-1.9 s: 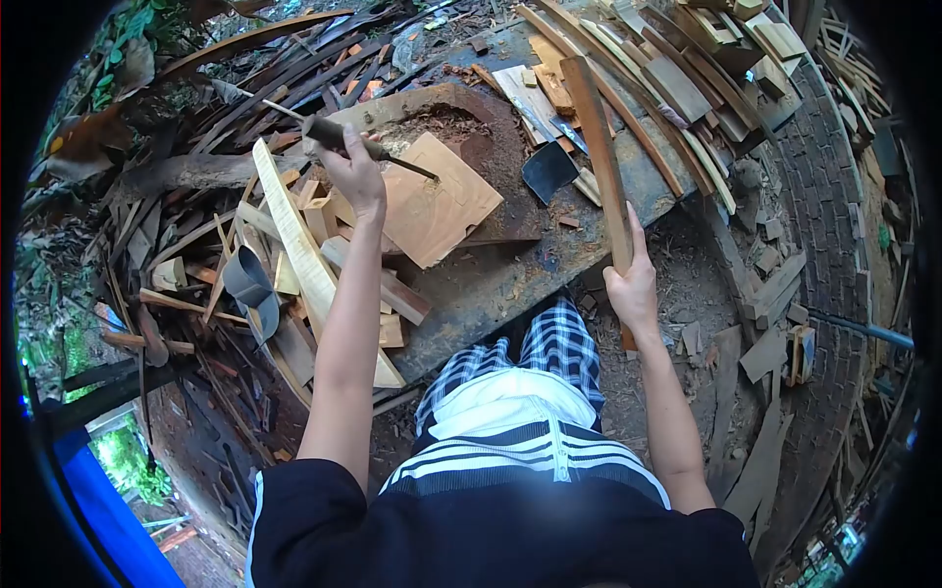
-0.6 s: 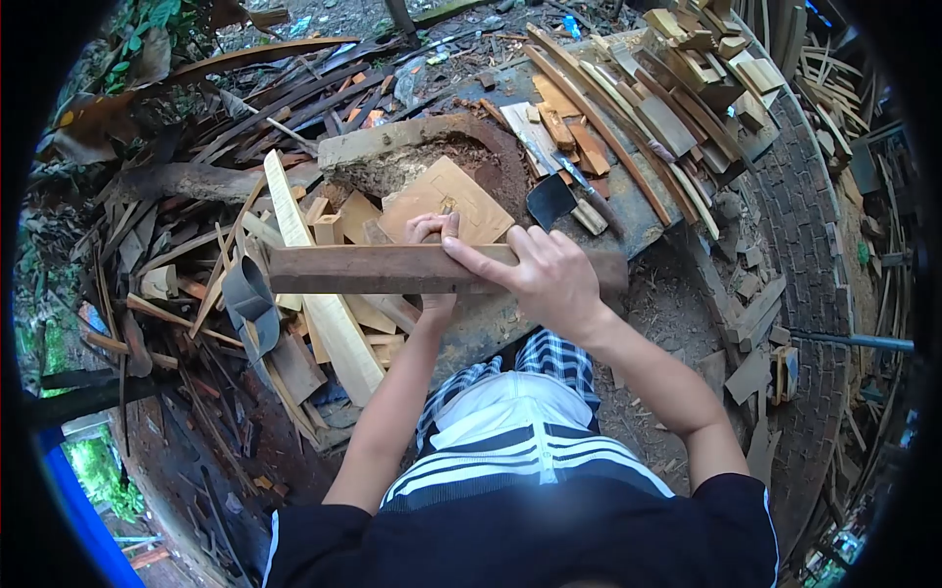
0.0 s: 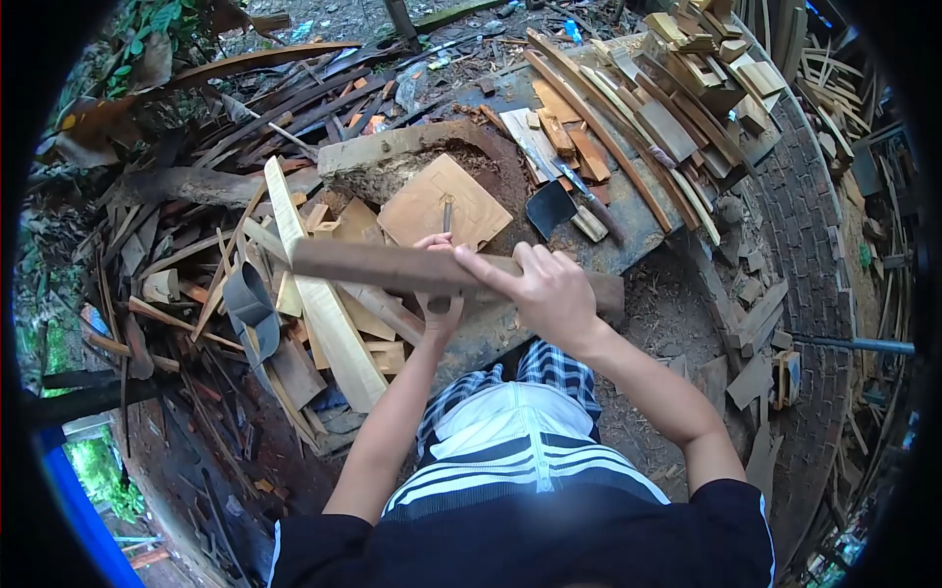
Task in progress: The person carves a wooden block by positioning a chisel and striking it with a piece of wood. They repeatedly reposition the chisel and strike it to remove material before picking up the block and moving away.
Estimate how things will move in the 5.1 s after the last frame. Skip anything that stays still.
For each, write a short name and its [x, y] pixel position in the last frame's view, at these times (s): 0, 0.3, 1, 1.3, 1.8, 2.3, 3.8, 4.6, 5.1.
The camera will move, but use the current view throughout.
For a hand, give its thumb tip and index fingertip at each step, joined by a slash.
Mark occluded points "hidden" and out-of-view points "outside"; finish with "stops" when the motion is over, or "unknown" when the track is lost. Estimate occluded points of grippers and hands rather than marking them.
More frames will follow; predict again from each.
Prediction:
wooden-handled chisel: [445, 235] [443, 225] [430, 255] [407, 193] [395, 164] [415, 199] [432, 163] [384, 179] [360, 162]
long brown wooden stick: [456, 275] [448, 256] [528, 198] [516, 191] [535, 180] [527, 156] [441, 171] [477, 156] [475, 154]
square light wooden block: [445, 209] [445, 209] [445, 209] [437, 183] stops
left hand: [462, 250]/[453, 252] [459, 230]/[451, 238] [445, 238]/[438, 249] [422, 168]/[420, 177] [405, 136]/[406, 148] [427, 178]/[421, 182] [437, 166]/[427, 164] [394, 166]/[381, 169] [348, 143]/[342, 154]
right hand: [516, 277]/[464, 248] [516, 267]/[464, 234] [554, 263]/[558, 205] [535, 250]/[543, 198] [556, 236]/[563, 192] [564, 203]/[555, 156] [493, 147]/[436, 137] [539, 176]/[504, 144] [538, 173]/[501, 142]

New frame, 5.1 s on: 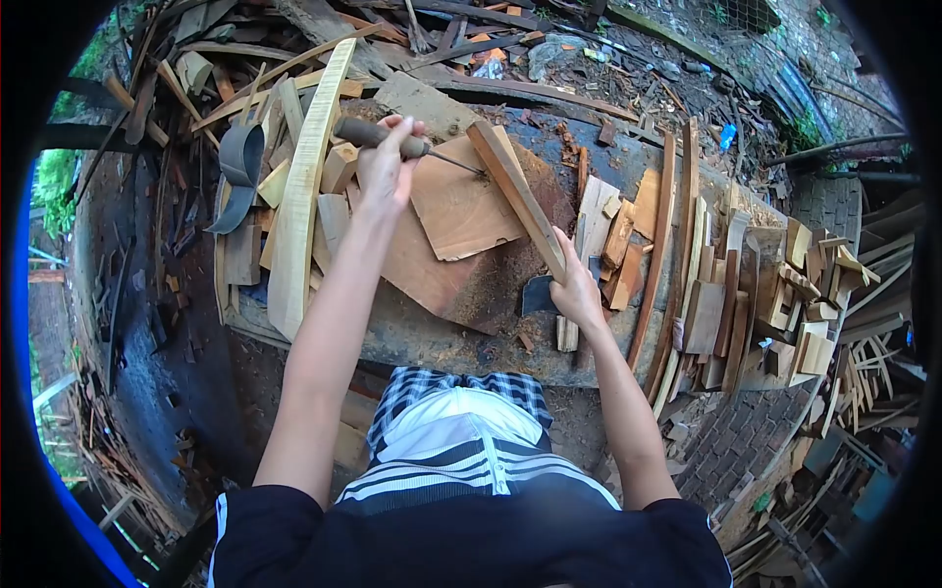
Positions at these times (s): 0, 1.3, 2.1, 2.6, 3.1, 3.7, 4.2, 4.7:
wooden-handled chisel: [408, 144] [490, 89] [508, 95] [511, 94] [499, 100] [394, 163] [320, 323] hidden
long brown wooden stick: [527, 213] [540, 214] [635, 108] [589, 41] [565, 64] [520, 227] [534, 187] [336, 344]
square light wooden block: [468, 194] [468, 194] [468, 194] [468, 194] [468, 194] [468, 194] [463, 201] [341, 389]
left hand: [409, 115]/[398, 118] [510, 30]/[511, 43] [539, 64]/[528, 60] [536, 70]/[524, 73] [521, 73]/[511, 75] [387, 114]/[382, 133] [297, 292]/[305, 299] [288, 466]/[311, 442]
right hand: [561, 282]/[558, 226] [559, 281]/[560, 227] [616, 152]/[631, 104] [649, 85]/[606, 41] [633, 123]/[593, 66] [537, 289]/[539, 233] [519, 211]/[538, 194] [382, 388]/[380, 359]

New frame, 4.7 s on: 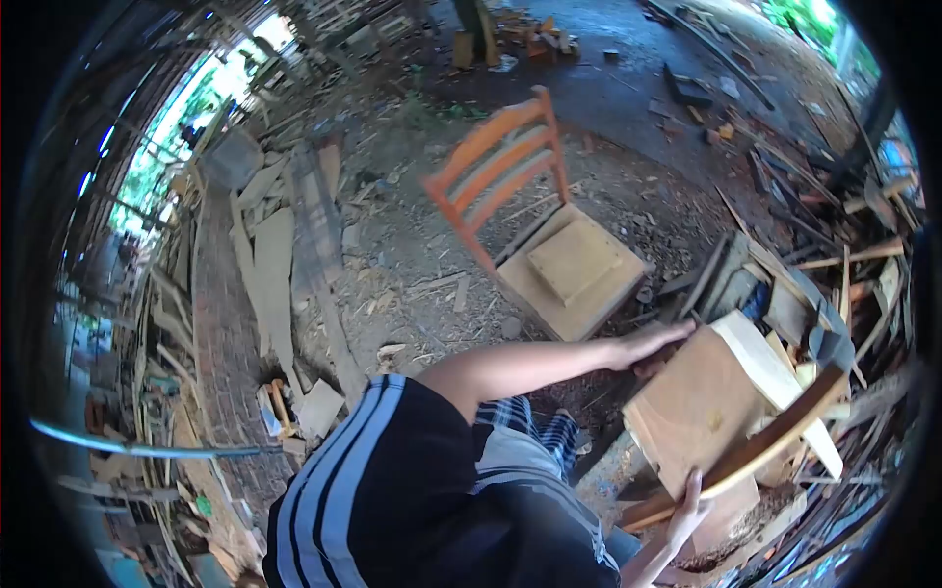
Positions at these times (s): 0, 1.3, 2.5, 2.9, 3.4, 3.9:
long brown wooden stick: [743, 459] [732, 444] outside outside outside outside
square light wooden block: [698, 412] [662, 391] [705, 516] stops
left hand: [693, 330]/[686, 360] [453, 124]/[461, 120] outside/[750, 579] outside/[754, 578] outside/[743, 586] outside
right hand: [696, 475]/[701, 467] [669, 468]/[677, 460] [616, 577]/outside [624, 583]/outside outside unknown

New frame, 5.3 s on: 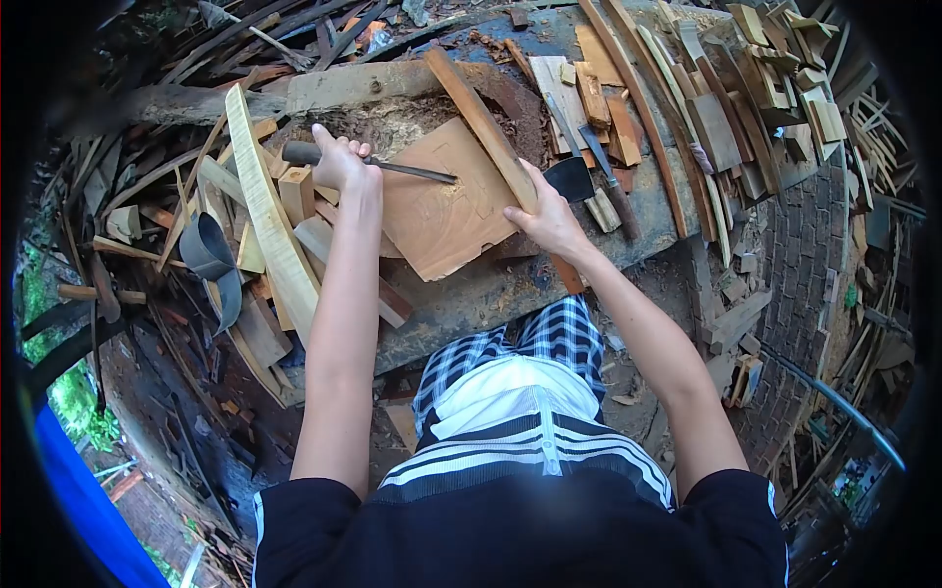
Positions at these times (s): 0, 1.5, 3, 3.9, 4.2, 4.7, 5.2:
wooden-handled chisel: [361, 160] [420, 246] [429, 224] [390, 225] [383, 230] [391, 234] [406, 233]
long brown wooden stick: [503, 159] [392, 380] [434, 320] [513, 166] [513, 182] [505, 185] [414, 331]
left hand: [316, 119]/[329, 137] [457, 225]/[441, 235] [444, 221]/[435, 218] [400, 209]/[398, 208] [392, 213]/[390, 209] [402, 221]/[396, 216] [424, 223]/[416, 219]
right hand: [507, 210]/[522, 155] [454, 381]/[392, 369] [456, 348]/[404, 324] [530, 225]/[545, 166] [525, 227]/[540, 180] [519, 227]/[534, 177] [435, 348]/[370, 332]

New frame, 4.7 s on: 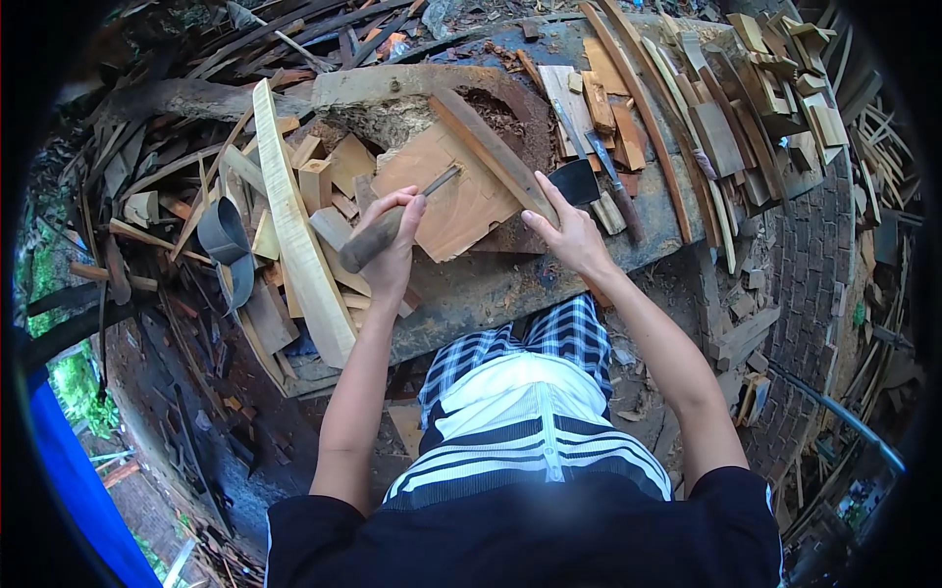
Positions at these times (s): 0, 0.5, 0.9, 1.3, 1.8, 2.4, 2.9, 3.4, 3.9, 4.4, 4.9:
wooden-handled chisel: [403, 213] [417, 210] [412, 202] [418, 191] [395, 200] [426, 193] [436, 187] [375, 178] [414, 192] [437, 182] [386, 182]
long brown wooden stick: [512, 176] [417, 283] [406, 268] [405, 241] [512, 171] [401, 277] [427, 252] [505, 130] [493, 141] [432, 234] [474, 141]
left hand: [414, 201]/[408, 197] [434, 201]/[427, 197] [425, 193]/[419, 190] [425, 195]/[422, 190] [411, 185]/[405, 183] [438, 180]/[432, 176] [445, 179]/[436, 174] [388, 159]/[381, 159] [433, 173]/[422, 170] [448, 171]/[437, 172] [398, 172]/[390, 167]
right hand: [524, 215]/[540, 171] [437, 307]/[375, 274] [450, 296]/[397, 249] [461, 270]/[420, 207] [530, 220]/[542, 169] [479, 286]/[450, 213] [465, 285]/[429, 228] [529, 214]/[548, 136] [526, 223]/[545, 149] [473, 279]/[435, 217] [515, 225]/[523, 141]

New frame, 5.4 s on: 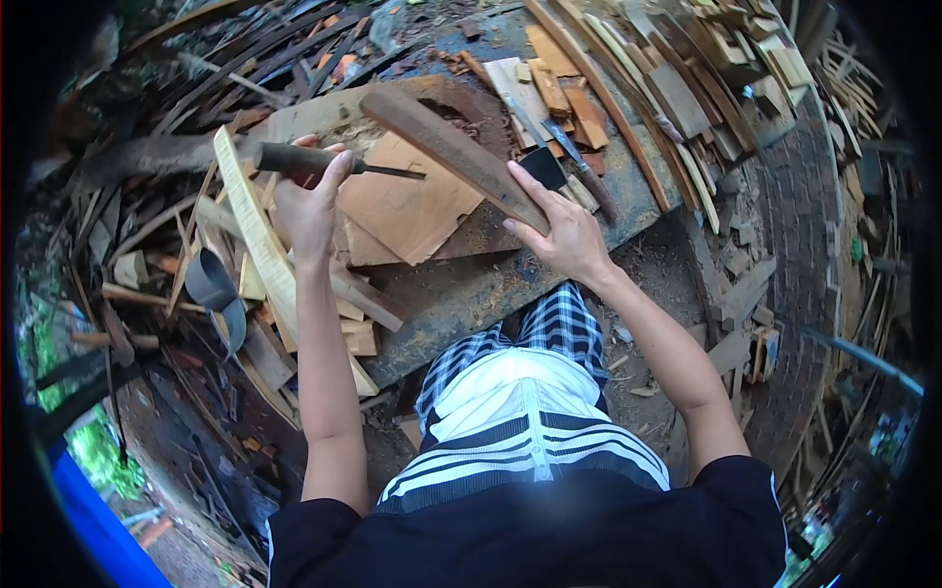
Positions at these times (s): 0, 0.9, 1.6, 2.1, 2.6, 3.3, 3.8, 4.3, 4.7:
wooden-handled chisel: [339, 165] [308, 155] [386, 96] [483, 168] [479, 182] [466, 163] [459, 153] [344, 139] [476, 177]
long brown wooden stick: [471, 165] [492, 178] [514, 178] [589, 188] [644, 122] [531, 151] [520, 136] [569, 134] [577, 132]
left hand: [335, 158]/[308, 143] [298, 175]/[296, 151] [402, 53]/[398, 64] [558, 191]/[532, 154] [527, 169]/[506, 172] [515, 160]/[499, 149] [499, 143]/[478, 137] [354, 93]/[357, 114] [521, 164]/[504, 164]
right hand: [511, 227]/[515, 165] [462, 216]/[466, 156] [524, 222]/[542, 175] [581, 222]/[603, 182] [597, 230]/[631, 166] [563, 244]/[579, 179] [554, 234]/[569, 166] [566, 217]/[599, 150] [573, 217]/[610, 151]

